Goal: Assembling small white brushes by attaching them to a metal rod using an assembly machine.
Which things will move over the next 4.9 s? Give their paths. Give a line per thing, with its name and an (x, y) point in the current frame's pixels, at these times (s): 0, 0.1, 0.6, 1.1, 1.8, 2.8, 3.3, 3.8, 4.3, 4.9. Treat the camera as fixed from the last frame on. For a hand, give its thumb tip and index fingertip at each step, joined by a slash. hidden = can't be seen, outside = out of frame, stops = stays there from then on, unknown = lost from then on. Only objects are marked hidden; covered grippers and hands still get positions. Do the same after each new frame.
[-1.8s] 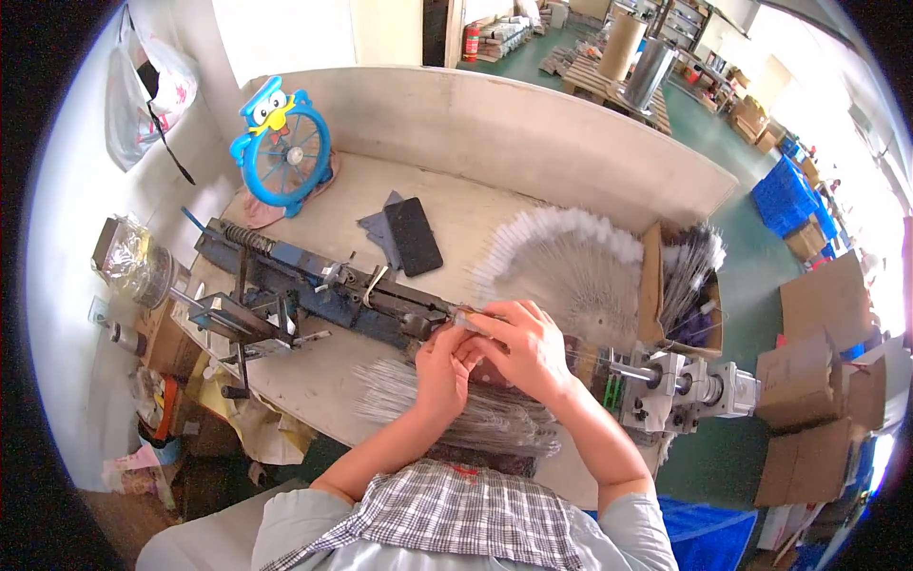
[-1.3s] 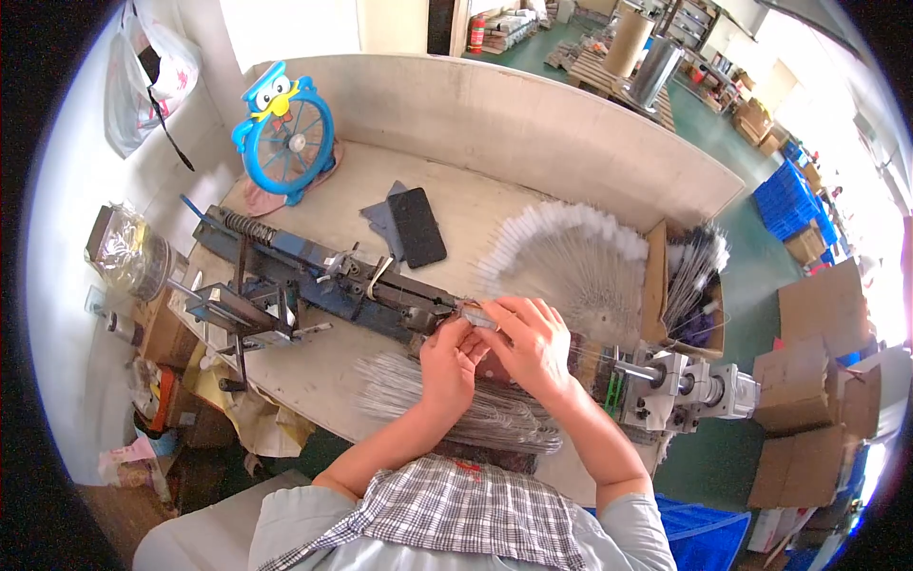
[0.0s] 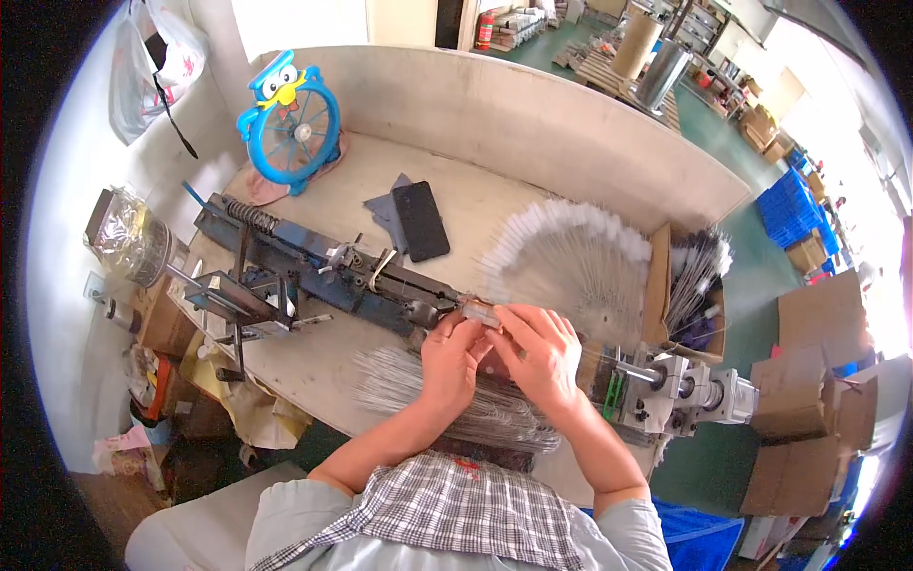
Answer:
white-wrapped clamp lever: hidden hidden hidden (454, 355) (454, 355) (454, 355) (454, 355) (386, 326) (450, 354) (440, 349)
white bristle wire brush: (481, 314) (479, 314) (497, 317) (497, 317) (497, 317) (493, 343) (489, 282) hidden hidden hidden
thin folded metal wire: hidden hidden hidden hidden hidden (696, 222) (543, 329) (564, 350) (569, 345) (536, 335)
left hand: (470, 320)/(477, 308) (448, 313)/(473, 308) (428, 316)/(467, 314) (230, 350)/(242, 349) (379, 348)/(392, 344) (572, 383)/(574, 378) (555, 328)/(564, 312) (402, 343)/(420, 350) (456, 346)/(444, 355) (423, 351)/(410, 343)
right hand: (496, 334)/(502, 312) (505, 337)/(511, 317) (517, 347)/(518, 333) (519, 404)/(519, 396) (547, 399)/(545, 392) (654, 353)/(647, 330) (596, 356)/(597, 347) (458, 315)/(462, 310) (474, 316)/(474, 309) (473, 346)/(473, 321)

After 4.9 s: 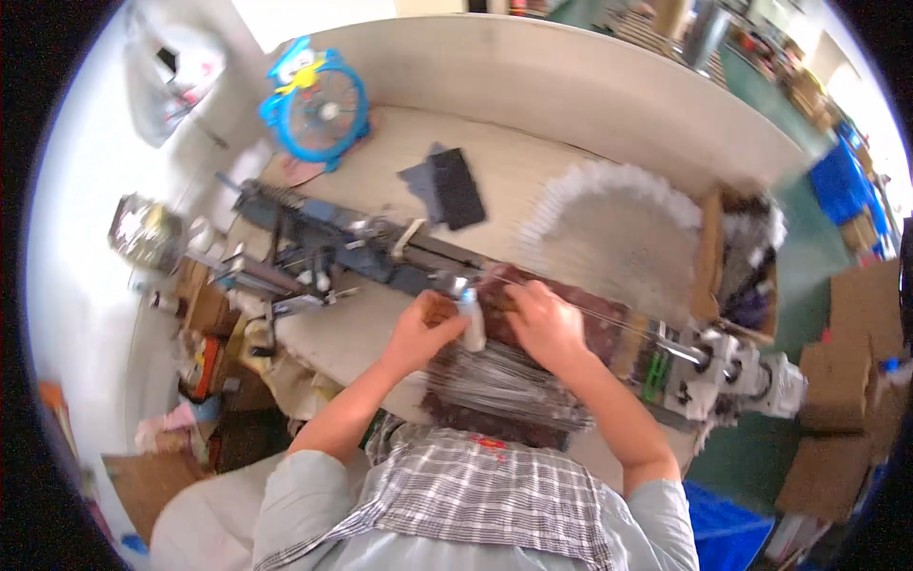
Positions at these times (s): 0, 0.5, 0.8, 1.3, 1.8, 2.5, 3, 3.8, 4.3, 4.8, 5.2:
small brass bristle clip: hidden (519, 330) (534, 335) (576, 311) (593, 318) (527, 295) (522, 291) hidden hidden hidden hidden
white bristle wire brush: hidden hidden (342, 299) (548, 297) (556, 292) (493, 278) stops
left hand: (457, 321)/(445, 313) (330, 301)/(343, 306) (351, 308)/(356, 309) (540, 308)/(549, 308) (547, 304)/(556, 305) (501, 287)/(520, 300) (484, 282)/(506, 285) (504, 289)/(510, 283) (510, 290)/(513, 281) (488, 284)/(505, 282) (503, 290)/(509, 279)
right hand: (510, 316)/(510, 290) (524, 336)/(527, 325) (545, 339)/(540, 323) (593, 319)/(593, 303) (595, 326)/(593, 308) (530, 288)/(533, 283) (513, 295)/(518, 267) (527, 304)/(522, 280) (531, 304)/(527, 281) (522, 299)/(521, 274) (523, 301)/(521, 281)

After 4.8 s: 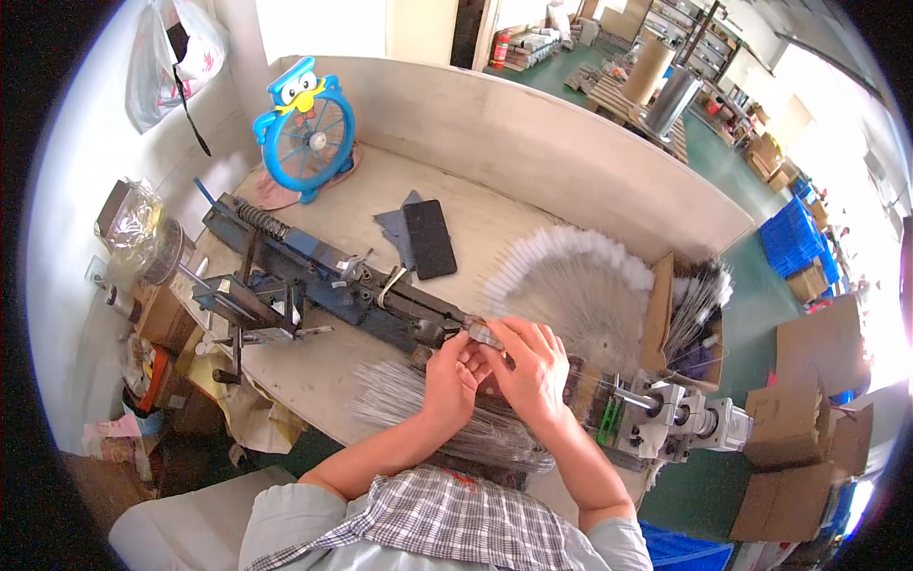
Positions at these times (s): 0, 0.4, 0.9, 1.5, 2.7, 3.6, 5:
white bristle wire brush: (482, 334) (477, 333) (479, 335) (481, 334) (503, 338) (503, 338) (568, 303)
left hand: (460, 334)/(474, 333) (473, 340)/(478, 331) (477, 339)/(480, 334) (476, 341)/(481, 333) (439, 352)/(454, 348) (299, 359)/(312, 356) (562, 351)/(570, 342)
right hand: (491, 349)/(493, 327) (492, 352)/(492, 333) (496, 354)/(499, 335) (498, 356)/(500, 337) (523, 382)/(527, 362) (541, 420)/(539, 411) (608, 366)/(612, 360)

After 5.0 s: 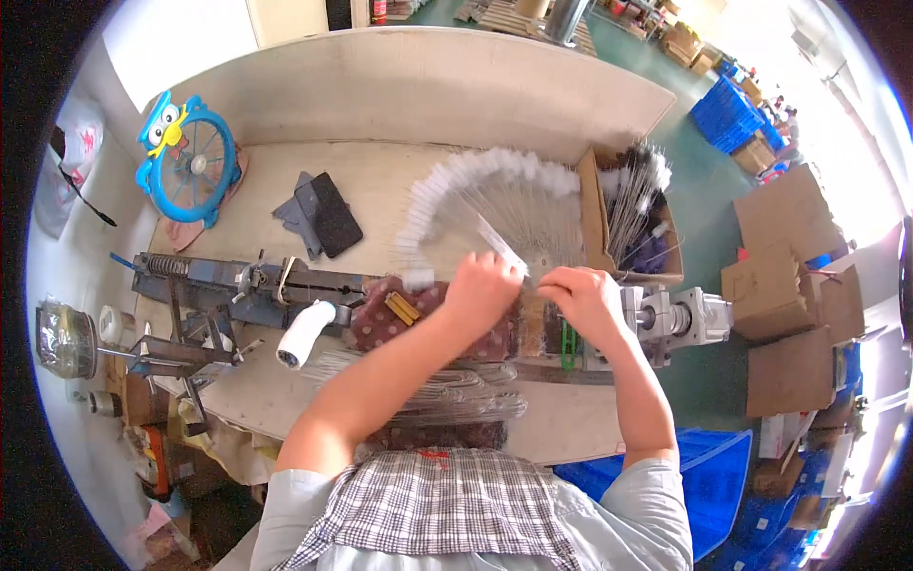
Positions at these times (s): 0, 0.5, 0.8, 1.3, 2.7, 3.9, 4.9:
white-wrapped clamp lever: (304, 334) (304, 334) (331, 336) (385, 341) (375, 336) stops
small brass bristle clip: (402, 308) (402, 308) (402, 308) (402, 308) (437, 288) (412, 303) hidden
white bristle wire brush: hidden hidden hidden hidden (390, 322) (386, 296) (390, 294)
thin folded metal wire: (531, 287) (508, 305) (490, 304) (524, 308) (524, 308) hidden hidden
left hand: (499, 284)/(504, 272) (391, 359)/(390, 354) (322, 318)/(366, 341) (400, 334)/(399, 330) (390, 337)/(399, 338) (384, 299)/(410, 307) (392, 301)/(398, 294)
right hand: (547, 288)/(550, 281) (385, 307)/(396, 303) (378, 301)/(386, 295) (418, 303)/(412, 294) (460, 293)/(455, 278) (415, 297)/(416, 291) (422, 312)/(415, 292)

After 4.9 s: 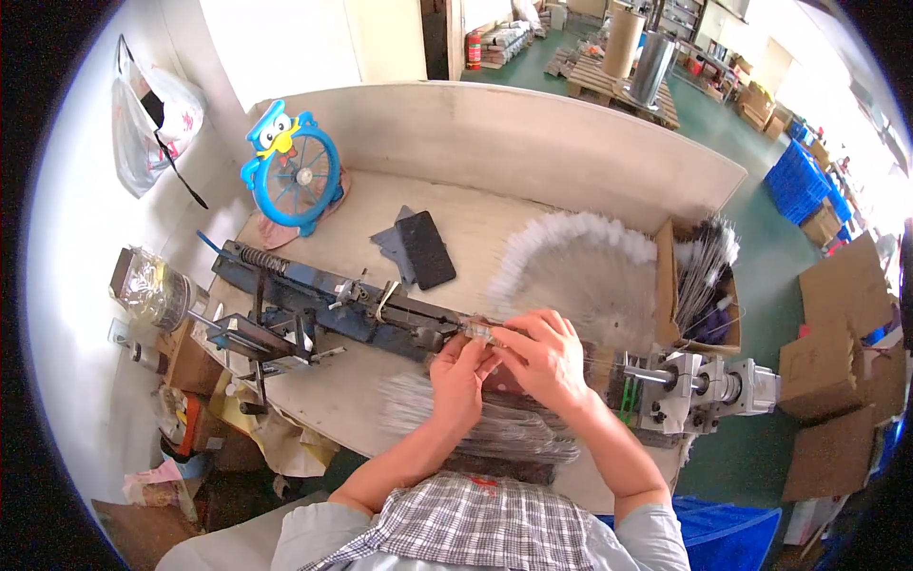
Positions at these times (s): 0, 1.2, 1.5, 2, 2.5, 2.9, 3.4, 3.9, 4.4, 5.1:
white-wrapped clamp lever: (457, 365) (457, 365) (457, 365) (457, 365) (457, 365) (457, 365) (457, 365) (457, 365) (463, 368) (408, 351)
white bristle wire brush: (478, 331) (473, 333) (474, 333) (474, 333) (479, 332) (496, 338) stops
left hand: (475, 338)/(482, 333) (471, 338)/(478, 334) (475, 340)/(481, 335) (481, 339)/(485, 333) (478, 337)/(485, 329) (434, 333)/(481, 331) (369, 369)/(382, 366) (241, 387)/(251, 389) (473, 369)/(474, 367) (534, 402)/(542, 409)
right hand: (502, 352)/(500, 333) (496, 349)/(494, 332) (498, 349)/(495, 332) (500, 350)/(498, 333) (509, 354)/(513, 329) (521, 359)/(524, 352) (534, 401)/(533, 392) (543, 411)/(545, 405) (567, 417)/(563, 407) (676, 357)/(673, 339)

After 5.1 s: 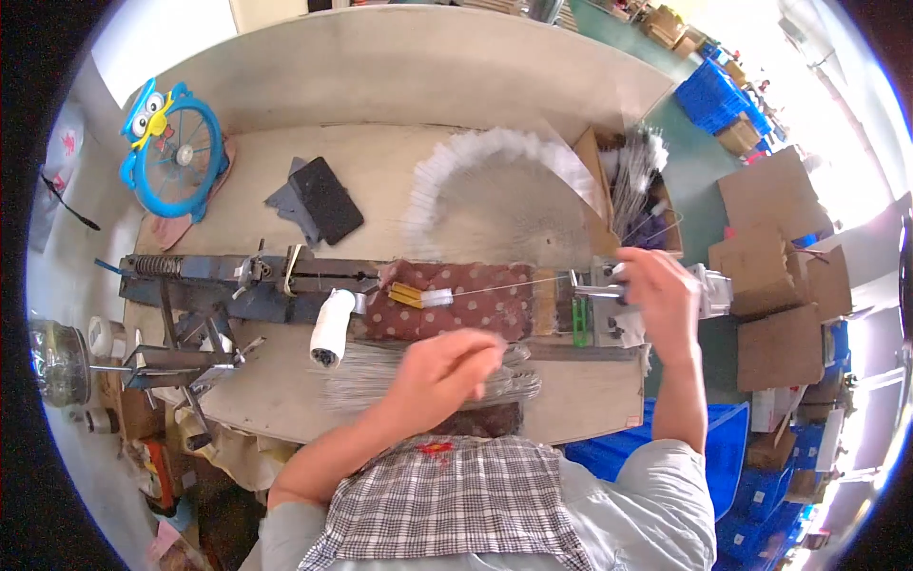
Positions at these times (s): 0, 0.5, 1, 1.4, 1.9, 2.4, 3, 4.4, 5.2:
white-wrapped clamp lever: (332, 328) (332, 328) (332, 328) (393, 330) (376, 324) (385, 330) (385, 330) hidden hidden
small brass bristle clip: (407, 295) (407, 295) (407, 295) (407, 295) (395, 293) (410, 318) (435, 291) (421, 291) hidden
white bristle tuft: hidden hidden hidden hidden hidden hidden (347, 345) (404, 281) (396, 280)
thin folded metal wire: (659, 231) (517, 281) (503, 286) (510, 290) (483, 283) stops
left hand: (487, 350)/(496, 354) (496, 257)/(499, 245) (350, 342)/(365, 346) (408, 327)/(391, 345) (404, 331)/(391, 326) (236, 362)/(250, 361) (339, 355)/(347, 356) (404, 291)/(423, 298) (398, 289)/(404, 286)
right hand: (631, 273)/(624, 254) (546, 286)/(546, 280) (385, 288)/(392, 283) (396, 289)/(402, 284) (421, 318)/(415, 307) (421, 323)/(421, 311) (457, 295)/(450, 279) (426, 279)/(426, 271) (423, 297)/(417, 277)

